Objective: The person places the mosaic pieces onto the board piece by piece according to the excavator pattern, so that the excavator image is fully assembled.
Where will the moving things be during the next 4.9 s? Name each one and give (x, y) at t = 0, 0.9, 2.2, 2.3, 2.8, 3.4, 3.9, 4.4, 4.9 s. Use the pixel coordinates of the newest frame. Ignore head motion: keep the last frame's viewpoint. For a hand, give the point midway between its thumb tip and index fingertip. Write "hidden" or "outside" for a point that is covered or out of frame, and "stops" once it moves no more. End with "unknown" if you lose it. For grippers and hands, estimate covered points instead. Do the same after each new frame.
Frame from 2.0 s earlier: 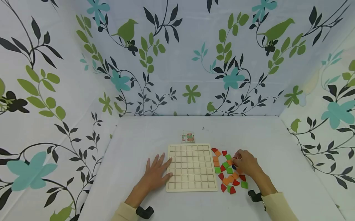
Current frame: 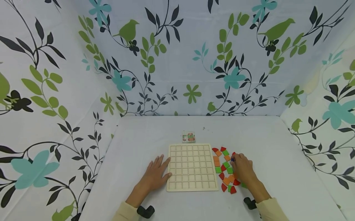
blue semicircle tile: (233, 160) (211, 157) stops
orange square tile: (227, 158) hidden hidden hidden (228, 157) (225, 156) (211, 164) stops
right hand: (227, 160) (206, 158) (215, 154) (219, 154) (224, 156) (220, 155) (206, 164) stops

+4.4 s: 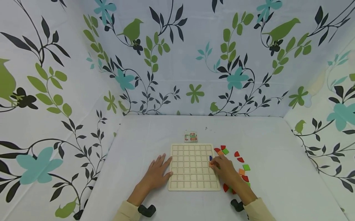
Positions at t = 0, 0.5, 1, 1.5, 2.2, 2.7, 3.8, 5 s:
red quarter-circle tile: (217, 150) (217, 150) (217, 150) (217, 147) (216, 145) (219, 158) (211, 170) (211, 171)
right hand: (207, 165) (207, 166) (213, 152) (213, 148) (212, 147) (214, 158) (207, 173) (214, 145)

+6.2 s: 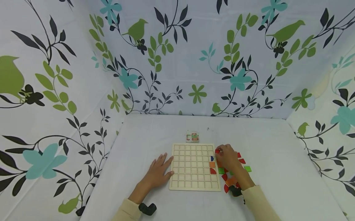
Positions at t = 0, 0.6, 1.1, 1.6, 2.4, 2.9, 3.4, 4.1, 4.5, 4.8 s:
red quarter-circle tile: (217, 151) (215, 177) stops
red quarter-circle tile: (239, 155) (239, 155) (239, 155) (239, 155) (237, 153) (237, 152) (235, 152) (232, 144) (212, 146) (205, 152)
right hand: (213, 151) (211, 178) (209, 180) (209, 179) (229, 158) (232, 153) (230, 153) (227, 144) (208, 146) (201, 154)

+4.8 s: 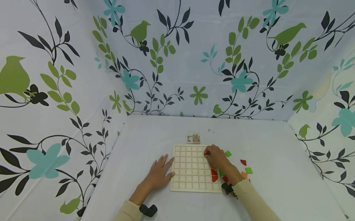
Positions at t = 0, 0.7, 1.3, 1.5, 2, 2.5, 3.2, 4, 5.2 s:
green square tile: (228, 153) (228, 153) (228, 153) (227, 153) (229, 153) (229, 152) (216, 153) (206, 160) (206, 160)
right hand: (202, 155) (202, 155) (223, 151) (224, 153) (226, 153) (225, 152) (212, 152) (203, 162) (226, 166)

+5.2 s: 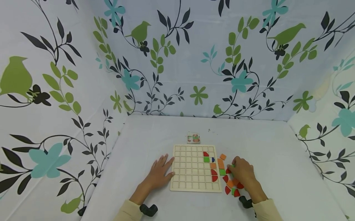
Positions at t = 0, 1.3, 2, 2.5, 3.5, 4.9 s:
green square tile: (234, 165) (230, 161) (227, 161) (212, 162) (207, 166) (207, 165)
right hand: (227, 166) (225, 161) (221, 160) (207, 163) (204, 167) (219, 153)

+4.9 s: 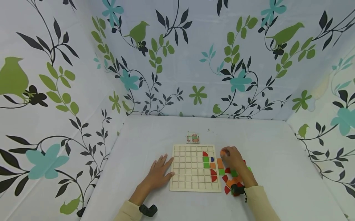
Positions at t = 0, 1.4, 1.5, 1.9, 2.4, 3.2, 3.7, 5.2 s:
orange square tile: (224, 153) (210, 172) stops
right hand: (219, 152) (205, 173) (204, 174) (202, 174) (203, 172) (221, 165) (219, 160) (216, 157)

